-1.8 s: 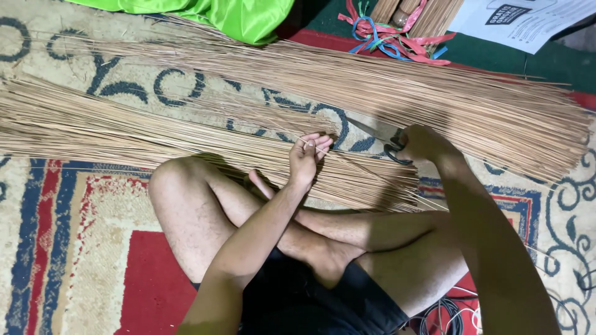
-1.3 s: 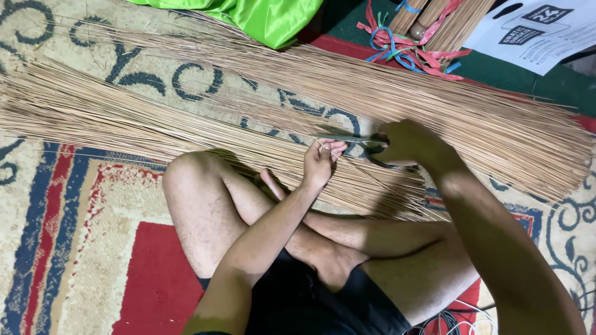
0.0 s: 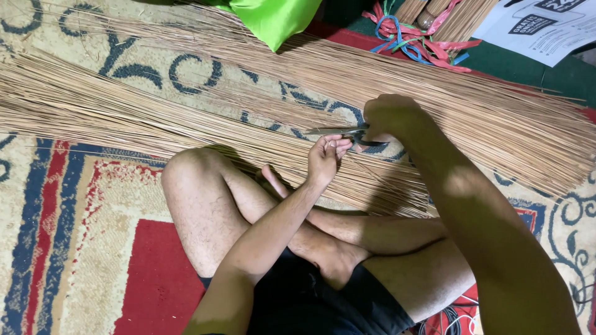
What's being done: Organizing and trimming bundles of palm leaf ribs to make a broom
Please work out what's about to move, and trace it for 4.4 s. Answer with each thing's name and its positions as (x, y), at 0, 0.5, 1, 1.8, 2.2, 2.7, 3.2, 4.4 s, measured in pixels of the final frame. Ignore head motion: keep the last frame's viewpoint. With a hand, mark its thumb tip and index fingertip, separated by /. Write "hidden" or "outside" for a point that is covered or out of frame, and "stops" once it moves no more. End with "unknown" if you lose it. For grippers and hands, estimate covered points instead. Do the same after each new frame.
black-handled scissors: (348, 132) (344, 134) (382, 122) (383, 135) stops
small bunch of thin palm ribs: (391, 178) (389, 185) (392, 185) (412, 182) (413, 182) (388, 176) (367, 171) (285, 141)
left hand: (332, 142)/(340, 136) (331, 146)/(338, 140) (328, 143)/(333, 137) (297, 121)/(301, 113) (326, 153)/(325, 153) (309, 157)/(314, 152) (349, 175)/(350, 172) (304, 161)/(308, 161)
right hand: (366, 143)/(371, 132) (363, 143)/(367, 133) (390, 139)/(396, 132) (381, 170)/(376, 173) (371, 166)/(364, 165) (384, 185)/(378, 183) (366, 184)/(360, 183) (393, 182)/(389, 177)

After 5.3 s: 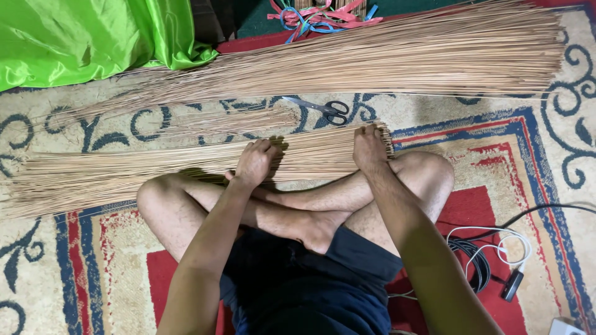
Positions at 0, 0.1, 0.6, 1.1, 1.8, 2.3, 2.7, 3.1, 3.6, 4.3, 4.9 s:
small bunch of thin palm ribs: hidden hidden hidden hidden hidden (312, 85) (314, 113) (296, 135) (280, 147) (244, 158) (205, 157)
left hand: (272, 155)/(273, 155) (272, 156)/(274, 155) (274, 156)/(275, 153) (265, 137)/(266, 133) (264, 128)/(265, 124) (264, 129)/(266, 126) (272, 137)/(274, 122) (269, 147)/(273, 142) (285, 153)/(284, 153) (290, 155)/(289, 155) (280, 156)/(281, 154)
right hand: (360, 146)/(361, 135) (361, 146)/(361, 134) (355, 144)/(358, 132) (312, 110)/(316, 108) (301, 93)/(301, 93) (300, 99)/(300, 94) (300, 119)/(300, 115) (309, 144)/(306, 142) (313, 148)/(311, 146) (315, 153)/(314, 151) (331, 151)/(327, 150)

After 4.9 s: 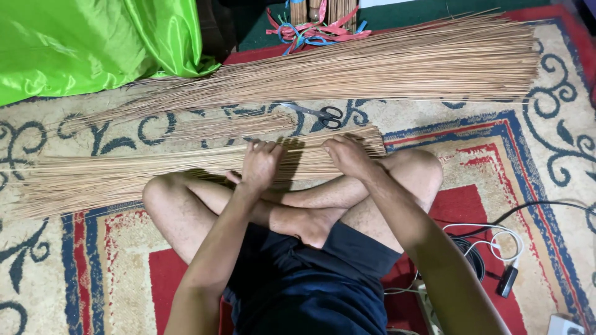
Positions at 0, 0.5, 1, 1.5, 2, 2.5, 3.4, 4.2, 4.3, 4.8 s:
left hand: (279, 155)/(280, 153) (300, 143)/(302, 145) (299, 150)/(303, 148) (299, 150)/(302, 147) (294, 149)/(298, 148) (289, 133)/(290, 133) (300, 139)/(306, 140) (298, 136)/(302, 141) stops
right hand: (327, 150)/(324, 149) (369, 138)/(366, 138) (368, 136)/(363, 135) (366, 139)/(364, 138) (365, 140)/(366, 136) (372, 111)/(378, 104) (370, 110)/(386, 99) (373, 110)/(387, 99) (374, 111)/(386, 99) (382, 107)/(402, 95)

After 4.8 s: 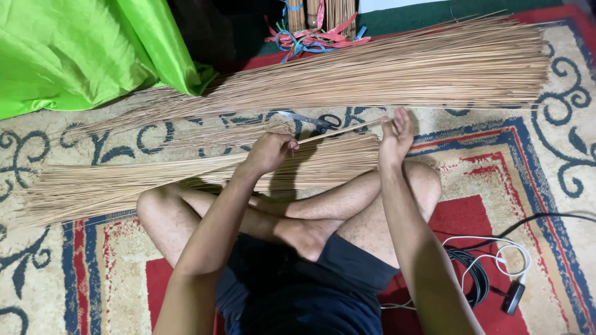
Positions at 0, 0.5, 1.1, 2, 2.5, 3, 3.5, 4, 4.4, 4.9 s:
small bunch of thin palm ribs: (210, 169) (213, 158) (238, 157) (281, 155) (318, 150) (339, 153) (362, 149) (360, 157) (361, 152) (355, 152)
left hand: (295, 144)/(296, 150) (296, 162)/(296, 161) (285, 162)/(287, 161) (270, 163)/(274, 160) (277, 160)/(279, 159) (293, 161)/(295, 160) (276, 162)/(278, 160) (291, 166)/(293, 166) (257, 161)/(254, 159) (276, 145)/(273, 134)
right hand: (382, 118)/(403, 106) (325, 152)/(321, 153) (324, 157)/(320, 155) (340, 152)/(340, 150) (335, 154)/(334, 152) (308, 158)/(307, 157) (344, 152)/(344, 154) (305, 164)/(303, 166) (316, 154)/(316, 158) (294, 151)/(293, 157)

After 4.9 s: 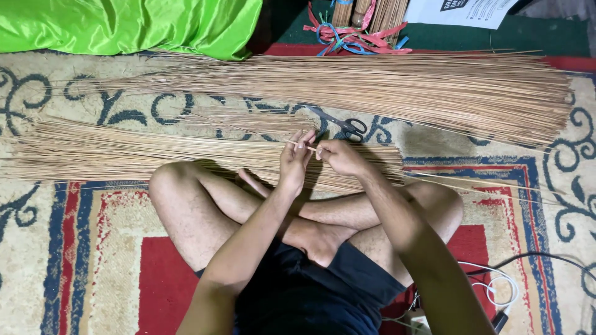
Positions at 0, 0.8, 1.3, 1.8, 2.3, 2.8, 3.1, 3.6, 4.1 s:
black-handled scissors: (341, 124) (342, 123) (339, 115) (302, 117) (293, 113) (295, 115) (295, 117) (312, 98) (338, 122)
small bunch of thin palm ribs: (382, 166) (358, 157) (353, 155) (354, 161) (351, 159) (352, 161) (352, 161) stops
left hand: (301, 143)/(300, 130) (287, 137)/(292, 130) (292, 133)/(297, 126) (296, 134)/(302, 129) (296, 133)/(302, 126) (296, 133)/(302, 126) (295, 136)/(302, 129) (292, 136)/(297, 129) (289, 137)/(295, 131)
right hand: (319, 152)/(317, 158) (354, 137)/(357, 128) (355, 129)/(361, 120) (321, 125)/(325, 119) (309, 121)/(320, 115) (313, 123)/(319, 114) (311, 127)/(318, 116) (333, 115)/(334, 108) (352, 135)/(356, 125)

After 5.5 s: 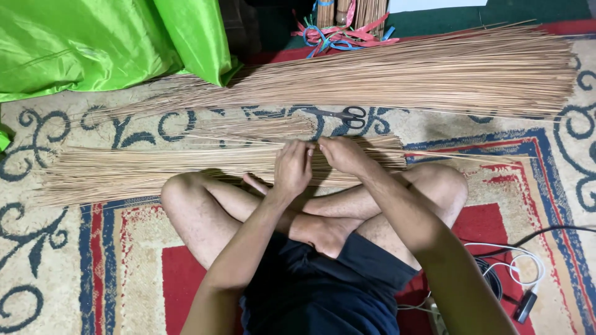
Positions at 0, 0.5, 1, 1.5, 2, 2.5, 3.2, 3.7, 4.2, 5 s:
small bunch of thin palm ribs: (359, 149) (328, 145) (306, 147) (257, 156) (221, 163) hidden hidden hidden hidden hidden
left hand: (312, 152)/(314, 151) (268, 151)/(265, 152) (288, 158)/(290, 155) (283, 161)/(289, 155) (262, 169)/(264, 160) (263, 169)/(265, 160) (259, 148)/(260, 138) (247, 132)/(243, 112) (251, 120)/(246, 116) (254, 106)/(255, 105)
right hand: (322, 149)/(318, 149) (356, 153)/(351, 151) (339, 154)/(337, 154) (340, 155)/(337, 153) (344, 160)/(344, 158) (344, 161)/(346, 159) (331, 151)/(330, 145) (304, 147)/(304, 143) (305, 146)/(305, 141) (310, 140)/(310, 136)

